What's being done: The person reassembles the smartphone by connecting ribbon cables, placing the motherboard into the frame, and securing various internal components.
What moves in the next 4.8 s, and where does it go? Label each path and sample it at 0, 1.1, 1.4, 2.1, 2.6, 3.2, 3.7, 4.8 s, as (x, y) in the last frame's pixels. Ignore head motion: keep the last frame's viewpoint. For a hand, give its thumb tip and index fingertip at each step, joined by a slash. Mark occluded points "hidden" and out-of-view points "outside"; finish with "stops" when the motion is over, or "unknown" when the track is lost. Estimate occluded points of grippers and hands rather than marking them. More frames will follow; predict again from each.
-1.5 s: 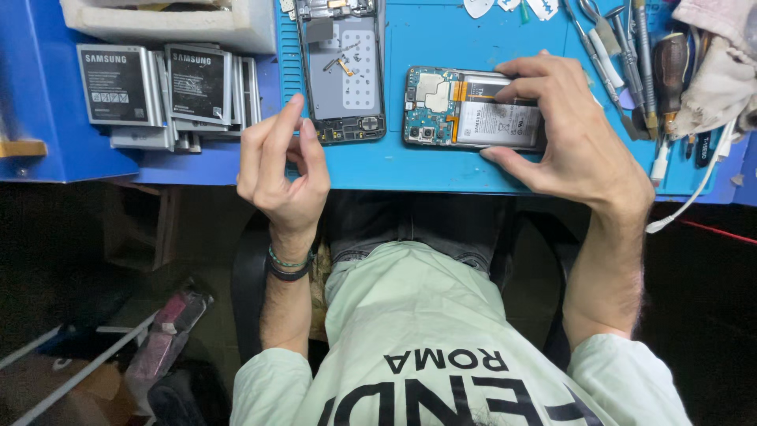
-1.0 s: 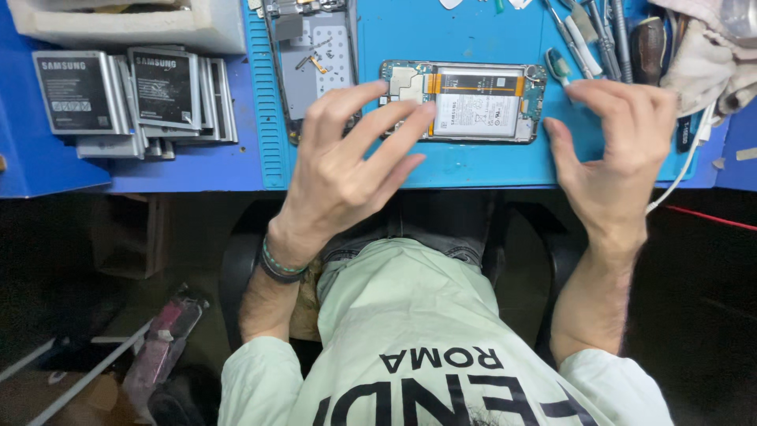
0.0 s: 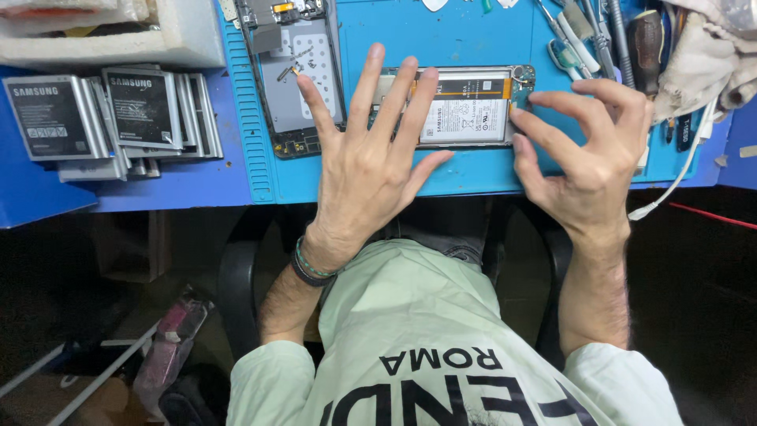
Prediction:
opened smartphone body with motherboard and battery: (453, 108) (439, 107) (438, 106) (443, 103) (442, 104) (442, 105) (435, 107) (434, 105)
left hand: (456, 151)/(433, 72) (411, 136)/(387, 109) (415, 143)/(399, 115) (417, 149)/(404, 114) (417, 149)/(406, 116) (420, 158)/(400, 121) (280, 130)/(246, 93) (236, 62)/(255, 61)
right hand: (522, 126)/(514, 117) (419, 128)/(410, 117) (421, 128)/(411, 117) (448, 130)/(411, 117) (443, 126)/(421, 115) (438, 122)/(427, 114) (433, 125)/(428, 111) (429, 123)/(428, 113)

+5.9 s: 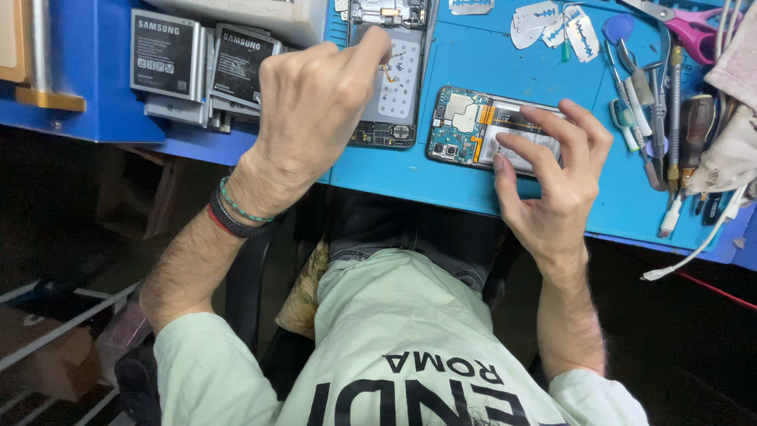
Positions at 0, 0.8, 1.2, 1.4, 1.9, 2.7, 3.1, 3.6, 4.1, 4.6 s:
opened smartphone body with motherboard and battery: (510, 133) (537, 132) stops
black phone midframe: (390, 64) (390, 64) (390, 64) (390, 64) (394, 63) (513, 111) (542, 125) (573, 126) (543, 131) (548, 133)
small button with orange flex cable: (386, 67) (403, 61) (561, 124) (561, 126) (557, 127) (634, 129) (619, 119) (629, 135) (576, 114) (542, 90)
left hand: (342, 52)/(363, 66) (409, 59)/(409, 47) (318, 28)/(464, 30) (346, 57)/(458, 50) (353, 38)/(439, 44) (460, 149)/(510, 44) (513, 167)/(560, 64) (553, 202)/(517, 31) (523, 183)/(500, 64) (541, 199)/(506, 80)
right hand: (505, 147)/(504, 137) (463, 72)/(449, 54) (577, 115)/(569, 112) (577, 118)/(569, 114) (578, 122)/(566, 119) (648, 124)/(676, 108) (639, 119)/(653, 119) (647, 137)/(660, 141) (591, 105)/(615, 96) (556, 76)/(574, 69)

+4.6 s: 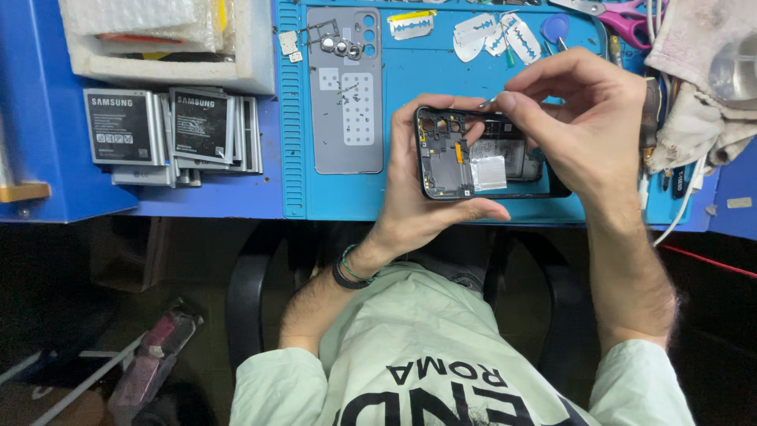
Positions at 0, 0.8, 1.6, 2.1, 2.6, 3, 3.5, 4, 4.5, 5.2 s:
small button with orange flex cable: (490, 103) (510, 94) (496, 89) (492, 104) (491, 110) (487, 112) (472, 117) (469, 120) stops
left hand: (501, 216)/(448, 106) (498, 213)/(444, 100) (493, 209)/(445, 99) (491, 207)/(444, 101) (490, 217)/(453, 104) (488, 204)/(445, 97) (489, 209)/(445, 97) stops
right hand: (499, 90)/(515, 82) (528, 89)/(519, 83) (529, 86)/(507, 76) (495, 100)/(498, 89) (493, 96)/(501, 88) (501, 100)/(500, 101) (479, 113)/(495, 85) (477, 110)/(488, 108) stops

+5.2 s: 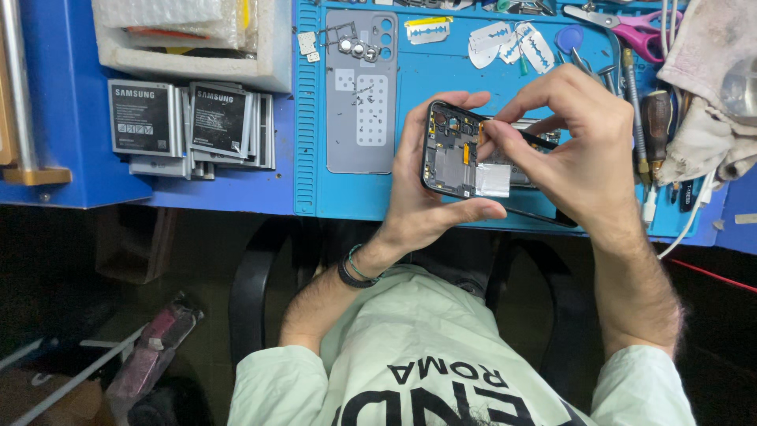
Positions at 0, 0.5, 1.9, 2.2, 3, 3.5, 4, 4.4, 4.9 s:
black phone midframe: (502, 162) (499, 164) (502, 167) (500, 166) (503, 167) (501, 166) (499, 169) (496, 169) (491, 176)
left hand: (499, 214)/(461, 101) (495, 212)/(457, 104) (498, 214)/(455, 114) (498, 214)/(454, 113) (500, 212)/(456, 109) (496, 216)/(455, 109) (493, 215)/(455, 111) (493, 212)/(455, 113) (493, 214)/(454, 117)
right hand: (488, 118)/(504, 119) (486, 124)/(501, 125) (494, 128)/(495, 122) (489, 128)/(494, 121) (495, 123)/(499, 125) (507, 113)/(509, 117) (494, 124)/(496, 125) (492, 123)/(495, 124) (370, 83)/(370, 75)

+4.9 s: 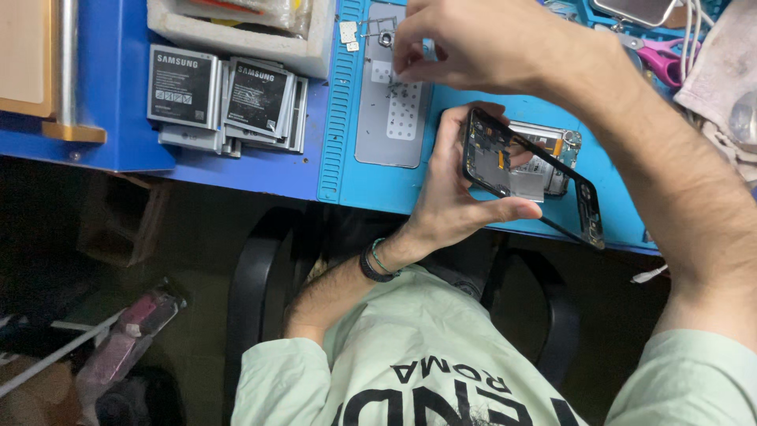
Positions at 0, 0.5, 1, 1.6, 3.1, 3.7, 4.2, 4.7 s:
thin side button strip: (400, 81) (393, 79) (575, 81) (566, 128) (527, 128) (522, 130) hidden hidden
right hand: (412, 77)/(412, 70) (413, 72)/(413, 74) (576, 75)/(581, 68) (579, 124)/(574, 118) (535, 127)/(537, 125) (541, 131)/(526, 127) (546, 129)/(526, 128) (531, 135)/(524, 130)

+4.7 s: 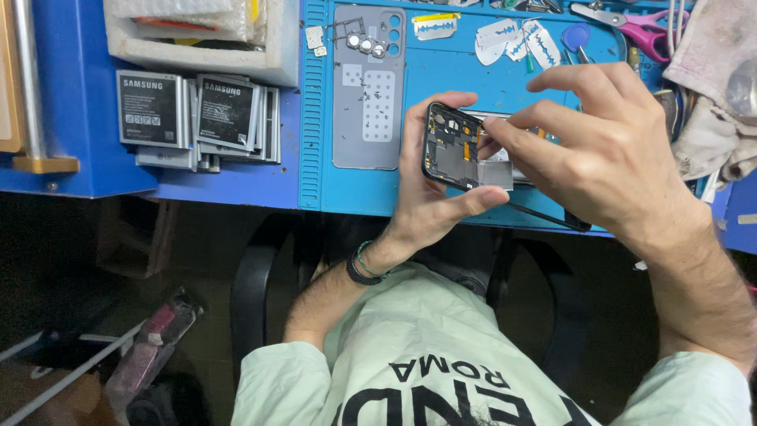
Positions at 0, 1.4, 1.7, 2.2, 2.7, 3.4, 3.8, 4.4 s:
right hand: (502, 127)/(493, 122) (510, 139)/(495, 126) (505, 141)/(495, 126) (518, 118)/(505, 106) (490, 126)/(492, 133) (485, 125)/(493, 134) (493, 124)/(495, 130) (493, 123)/(500, 131)

